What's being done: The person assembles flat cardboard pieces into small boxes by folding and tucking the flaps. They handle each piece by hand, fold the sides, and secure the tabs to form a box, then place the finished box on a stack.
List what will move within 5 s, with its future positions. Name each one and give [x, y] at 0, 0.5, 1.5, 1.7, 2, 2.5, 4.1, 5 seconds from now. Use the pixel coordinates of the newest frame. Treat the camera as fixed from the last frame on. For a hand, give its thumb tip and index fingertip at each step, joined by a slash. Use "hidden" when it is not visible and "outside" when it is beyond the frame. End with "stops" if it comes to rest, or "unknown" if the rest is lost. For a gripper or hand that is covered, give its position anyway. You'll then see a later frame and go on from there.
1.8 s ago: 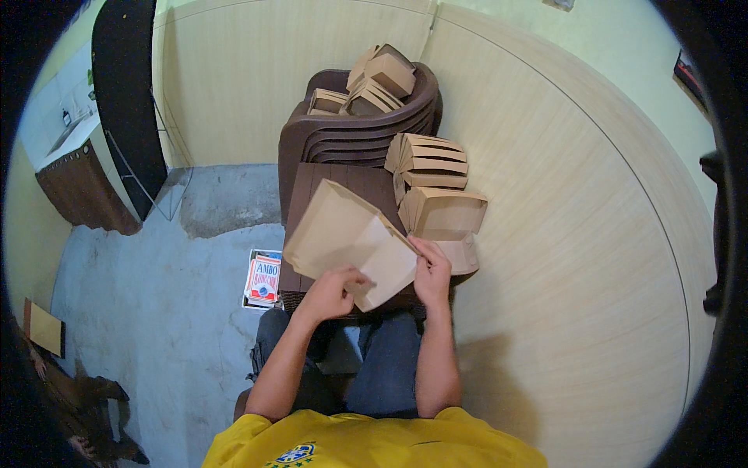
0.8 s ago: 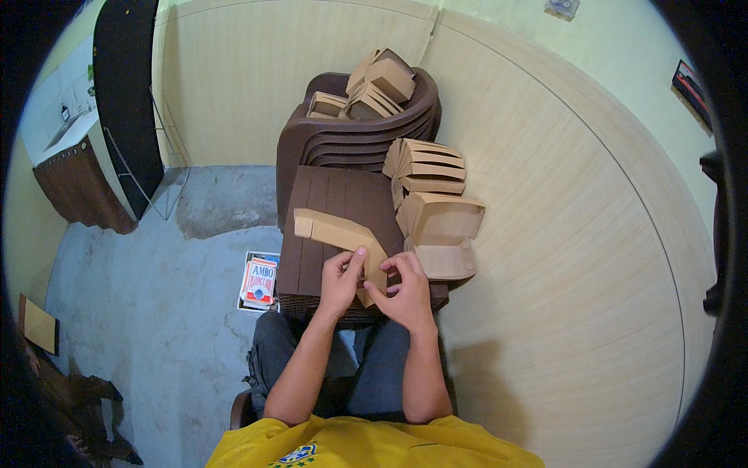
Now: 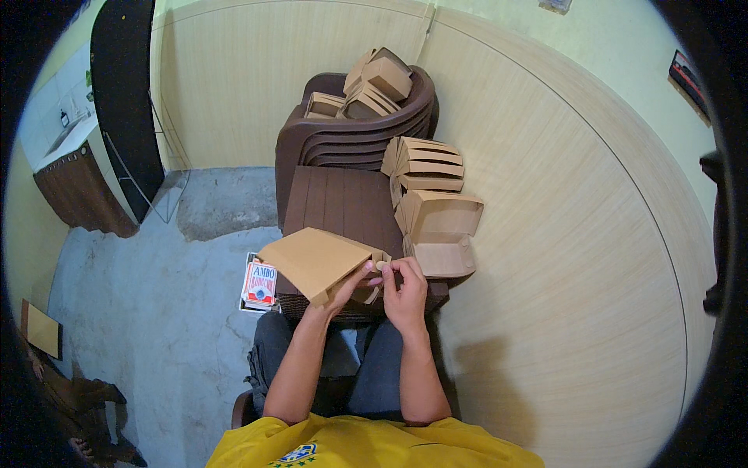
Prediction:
brown cardboard clamshell box: [325, 264] [321, 278] [330, 269] [333, 263] [337, 252] [339, 254] [329, 288] [345, 272]
left hand: [372, 262]/[368, 256] [355, 269]/[344, 262] [366, 276]/[362, 270] [370, 282]/[370, 271] [371, 290]/[367, 280] [381, 264]/[373, 262] [374, 280]/[374, 274] [370, 277]/[371, 273]
right hand: [385, 266]/[388, 268] [385, 267]/[387, 268] [368, 276]/[382, 267] [376, 274]/[385, 263] [379, 272]/[391, 251] [378, 275]/[391, 253] [388, 281]/[394, 292] [373, 280]/[392, 264]

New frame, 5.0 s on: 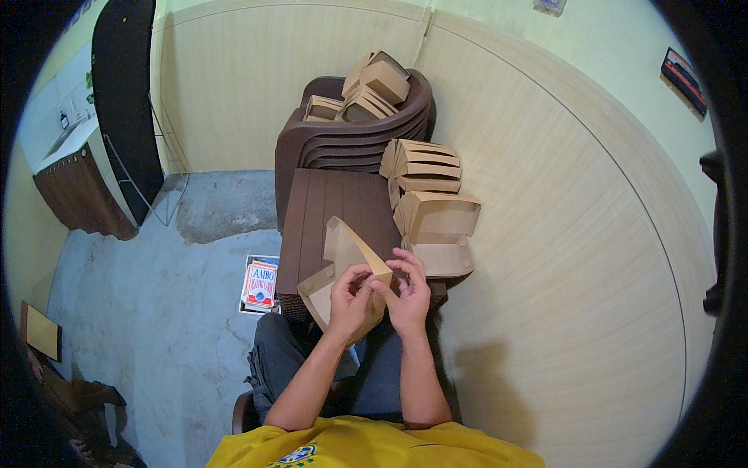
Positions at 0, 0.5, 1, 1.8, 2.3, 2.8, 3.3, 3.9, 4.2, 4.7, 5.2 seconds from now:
brown cardboard clamshell box: [345, 271] [335, 257] [354, 259] [374, 236] [386, 234] [327, 257] [325, 270] [316, 269] [316, 278] [321, 295] [323, 277]
left hand: [369, 276]/[370, 273] [380, 315]/[382, 305] [375, 277]/[378, 269] [385, 291]/[392, 261] [379, 281]/[377, 269] [380, 283]/[380, 269] [380, 283]/[376, 268] [383, 284]/[378, 273] [381, 282]/[375, 271] [371, 278]/[373, 270] [368, 278]/[369, 272]
right hand: [373, 279]/[390, 263] [387, 289]/[409, 248] [403, 280]/[405, 260] [396, 276]/[400, 272] [395, 283]/[395, 284] [396, 282]/[394, 276] [397, 278]/[397, 272] [394, 276]/[392, 268] [393, 274]/[393, 265] [384, 279]/[380, 272] [377, 286]/[379, 272]

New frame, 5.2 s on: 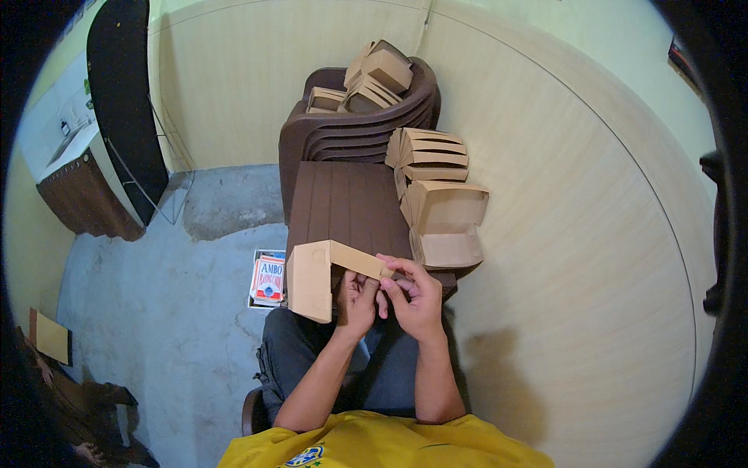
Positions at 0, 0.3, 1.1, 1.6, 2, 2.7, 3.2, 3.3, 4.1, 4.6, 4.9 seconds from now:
brown cardboard clamshell box: [330, 271] [332, 261] [334, 244] [361, 235] [377, 244] [352, 262] [354, 273] [358, 275] [462, 227] [456, 218] [460, 216]
left hand: [375, 271]/[376, 265] [374, 272]/[377, 265] [372, 269]/[372, 259] [373, 300]/[379, 287] [351, 276]/[325, 254] [319, 266]/[330, 251] [330, 273]/[336, 258] [342, 274]/[342, 258] [426, 233]/[420, 224] [432, 215]/[413, 216] [432, 235]/[419, 230]
right hand: [384, 280]/[386, 265] [389, 278]/[389, 267] [383, 285]/[389, 259] [403, 269]/[436, 230] [426, 255]/[442, 247] [401, 260]/[384, 258] [374, 277]/[380, 279] [368, 279]/[378, 285] [440, 257]/[452, 244] [427, 267]/[434, 252] [433, 264]/[433, 257]

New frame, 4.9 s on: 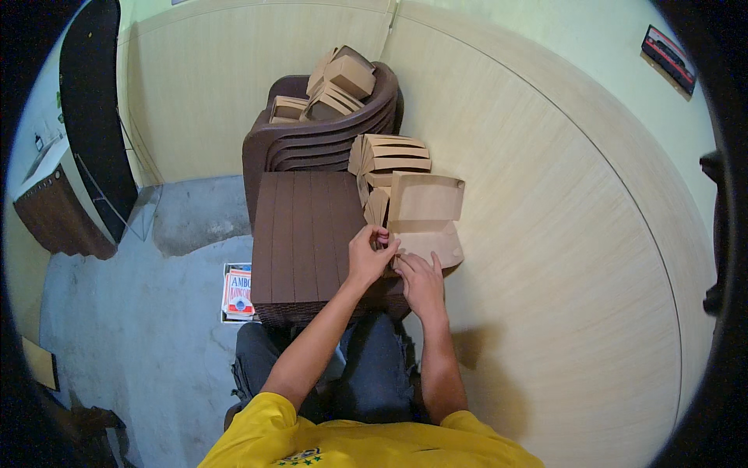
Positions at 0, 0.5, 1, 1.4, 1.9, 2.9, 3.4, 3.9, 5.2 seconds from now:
brown cardboard clamshell box: [424, 220] [417, 228] stops
left hand: [396, 241]/[384, 236] [383, 242]/[375, 236] [308, 253]/[291, 228] [304, 253]/[284, 223] [304, 254]/[289, 227] [304, 254]/[290, 232] stops
right hand: [400, 270]/[399, 262] [388, 271]/[390, 263] [310, 258]/[316, 232] unknown

